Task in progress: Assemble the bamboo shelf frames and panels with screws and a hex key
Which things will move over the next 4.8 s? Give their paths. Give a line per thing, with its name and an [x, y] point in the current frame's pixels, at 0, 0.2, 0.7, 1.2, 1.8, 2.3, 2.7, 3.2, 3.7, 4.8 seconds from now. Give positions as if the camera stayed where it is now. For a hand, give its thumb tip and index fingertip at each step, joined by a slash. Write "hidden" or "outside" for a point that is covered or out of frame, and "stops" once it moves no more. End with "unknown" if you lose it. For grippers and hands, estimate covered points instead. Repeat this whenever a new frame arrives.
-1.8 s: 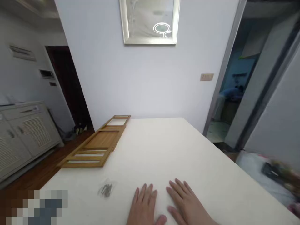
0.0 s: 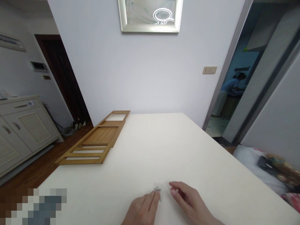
small clear plastic bag: [158, 190] [160, 192] [163, 190] [156, 186] [158, 188] [157, 186] [156, 187] [154, 183] [153, 186] [152, 185]
bunch of metal screws: [157, 189] [160, 192] [162, 190] [153, 187] [154, 188] [154, 188] [153, 189] [152, 185] [150, 190] [152, 185]
left hand: [151, 203]/[158, 194] [154, 206]/[163, 196] [151, 189]/[150, 177] [152, 184]/[154, 185] [151, 184]/[152, 181] [153, 187]/[150, 180] [153, 191]/[151, 192] [151, 184]/[149, 185] [149, 179]/[149, 186] [158, 193]/[156, 198]
right hand: [173, 189]/[168, 185] [169, 186]/[166, 185] [173, 187]/[170, 182] [163, 181]/[162, 181] [163, 177]/[162, 182] [163, 177]/[161, 181] [162, 178]/[160, 179] [160, 179]/[160, 184] [159, 185]/[161, 189] [156, 196]/[158, 196]

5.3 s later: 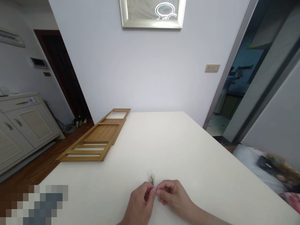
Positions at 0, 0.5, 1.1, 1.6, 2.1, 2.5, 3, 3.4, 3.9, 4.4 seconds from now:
small clear plastic bag: [152, 180] [152, 181] [156, 184] [157, 183] [156, 184] [155, 185] [151, 179] [153, 179] [157, 184] [156, 185]
bunch of metal screws: [152, 181] [152, 182] [154, 183] [155, 187] [154, 187] [154, 188] [149, 184] [150, 185] [152, 188] [153, 188]
silver hex key: hidden hidden hidden hidden hidden hidden [172, 187] [174, 198] [175, 194] [175, 194]
left hand: [154, 189]/[154, 194] [155, 189]/[155, 198] [154, 191]/[153, 198] [153, 183]/[153, 182] [154, 184]/[151, 184] [155, 184]/[152, 185] [150, 180]/[148, 180] [150, 180]/[148, 180] [152, 183]/[151, 184] [150, 182]/[153, 182]
right hand: [155, 190]/[156, 194] [155, 189]/[157, 193] [160, 181]/[162, 186] [162, 177]/[166, 178] [159, 185]/[158, 184] [157, 184]/[160, 188] [173, 179]/[173, 181] [175, 188]/[173, 191] [161, 180]/[163, 180] [161, 181]/[159, 181]

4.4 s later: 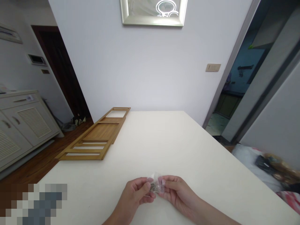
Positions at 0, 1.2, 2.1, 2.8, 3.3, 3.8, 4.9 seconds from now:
small clear plastic bag: [156, 184] [154, 185] [155, 187] [154, 185] [155, 191] [156, 199] [157, 197]
bunch of metal screws: [153, 187] [154, 187] [155, 189] [153, 187] [155, 193] [160, 203] [166, 207]
left hand: [151, 181]/[153, 181] [153, 184]/[149, 184] [155, 188]/[150, 182] [152, 189]/[150, 184] [153, 192]/[149, 176] [156, 205]/[155, 181] [150, 199]/[152, 177]
right hand: [161, 181]/[159, 181] [161, 184]/[157, 182] [164, 189]/[159, 186] [164, 179]/[163, 180] [164, 180]/[159, 187] [162, 184]/[156, 191] [161, 191]/[153, 196]

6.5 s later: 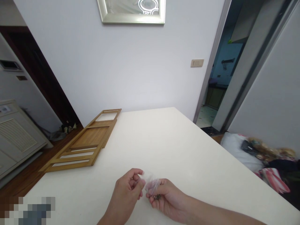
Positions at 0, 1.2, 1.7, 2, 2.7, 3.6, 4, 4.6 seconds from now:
small clear plastic bag: [150, 184] [146, 177] [152, 184] [152, 186] [148, 184] [147, 187] [141, 196] [144, 196]
bunch of metal screws: [157, 197] [162, 186] [162, 183] [165, 180] hidden hidden hidden [165, 182]
left hand: [144, 178]/[144, 175] [146, 174]/[140, 173] [147, 183]/[142, 180] [145, 181]/[142, 180] [142, 180]/[141, 183] [140, 185]/[135, 182] [131, 194]/[130, 190] [139, 203]/[143, 184]
right hand: [149, 194]/[146, 189] [156, 165]/[152, 179] [158, 178]/[161, 184] [156, 175]/[159, 183] [153, 186]/[160, 189] [156, 173]/[160, 182] [167, 184]/[170, 184] [159, 188]/[165, 192]

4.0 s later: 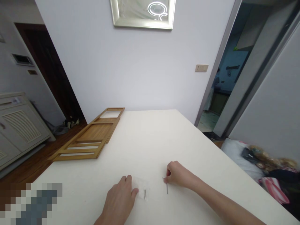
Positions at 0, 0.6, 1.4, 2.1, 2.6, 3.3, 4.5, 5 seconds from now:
small clear plastic bag: [142, 189] [146, 188] [157, 179] [153, 185] [153, 191] [154, 200] stops
bunch of metal screws: hidden [165, 178] [167, 177] [159, 178] [155, 184] [146, 195] stops
left hand: [132, 187]/[131, 184] [140, 196]/[144, 179] [147, 183]/[148, 176] [137, 188]/[144, 180] [140, 208]/[142, 198] [141, 209]/[141, 196] [138, 190]/[146, 186] [140, 187]/[144, 190]
right hand: [167, 181]/[170, 181] [159, 183]/[164, 187] [156, 184]/[161, 187] [158, 181]/[153, 183] [152, 201]/[145, 197] [159, 198]/[143, 193] [152, 192]/[148, 197] [155, 190]/[149, 191]

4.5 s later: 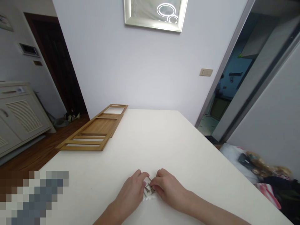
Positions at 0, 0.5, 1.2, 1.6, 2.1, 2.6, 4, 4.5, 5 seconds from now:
bunch of metal screws: [149, 188] [150, 188] [152, 189] [153, 191] [152, 208] outside outside outside outside
silver hex key: [171, 180] [171, 180] [171, 180] [168, 182] [177, 215] outside outside outside outside
left hand: [142, 182]/[150, 179] [144, 180]/[147, 183] [144, 189]/[148, 193] [154, 193]/[161, 185] [154, 219]/[163, 214] outside/[155, 215] outside/[148, 210] outside/[152, 213] outside/[155, 219]
right hand: [156, 185]/[151, 189] [159, 183]/[152, 183] [174, 172]/[170, 172] [171, 179]/[169, 184] [172, 198]/[171, 201] outside/[173, 216] outside [182, 222]/outside outside

